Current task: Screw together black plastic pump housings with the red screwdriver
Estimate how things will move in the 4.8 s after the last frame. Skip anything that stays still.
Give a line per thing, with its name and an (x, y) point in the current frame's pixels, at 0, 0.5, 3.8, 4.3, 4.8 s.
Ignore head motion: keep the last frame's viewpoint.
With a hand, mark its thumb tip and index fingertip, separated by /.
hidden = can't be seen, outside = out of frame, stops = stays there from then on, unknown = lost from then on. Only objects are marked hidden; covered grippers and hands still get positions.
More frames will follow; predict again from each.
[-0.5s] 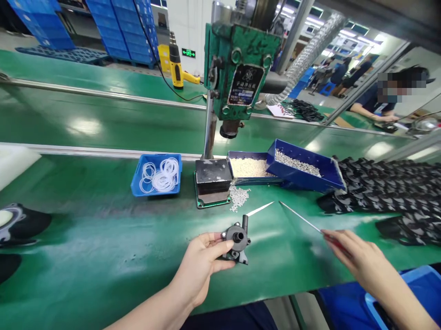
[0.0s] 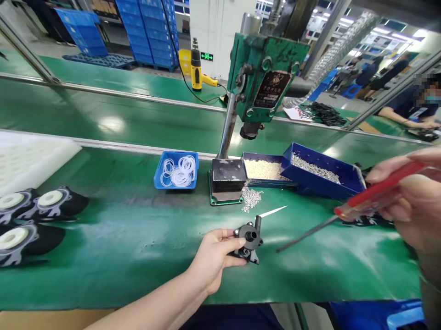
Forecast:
red-handled screwdriver: (326, 230) (298, 202) hidden (278, 211) (276, 212)

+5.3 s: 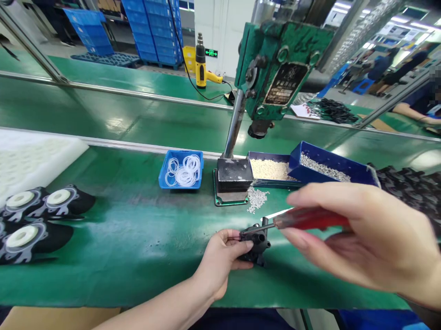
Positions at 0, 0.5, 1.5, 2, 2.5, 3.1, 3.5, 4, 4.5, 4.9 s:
black plastic pump housing: (256, 243) (258, 240) (271, 239) (271, 239) (267, 241) (265, 242) (265, 243) (263, 242) (262, 241) (267, 239)
red-handled screwdriver: (289, 220) (303, 221) (314, 223) stops
left hand: (257, 241)/(246, 239) (262, 237)/(247, 230) (247, 210)/(249, 214) (244, 218)/(242, 223) (257, 235)/(249, 247) (257, 233)/(251, 243) (251, 242)/(255, 243) (247, 239)/(251, 241) (262, 242)/(261, 243) (266, 237)/(257, 239)

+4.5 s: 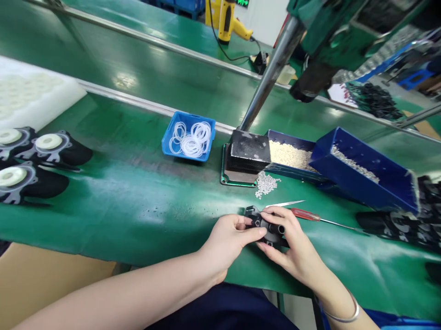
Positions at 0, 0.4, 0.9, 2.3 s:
black plastic pump housing: (267, 228) (272, 228) (274, 230) (272, 236)
right hand: (261, 244)/(261, 216) (365, 172)/(357, 164) (348, 162)/(352, 164) (275, 231)/(260, 228)

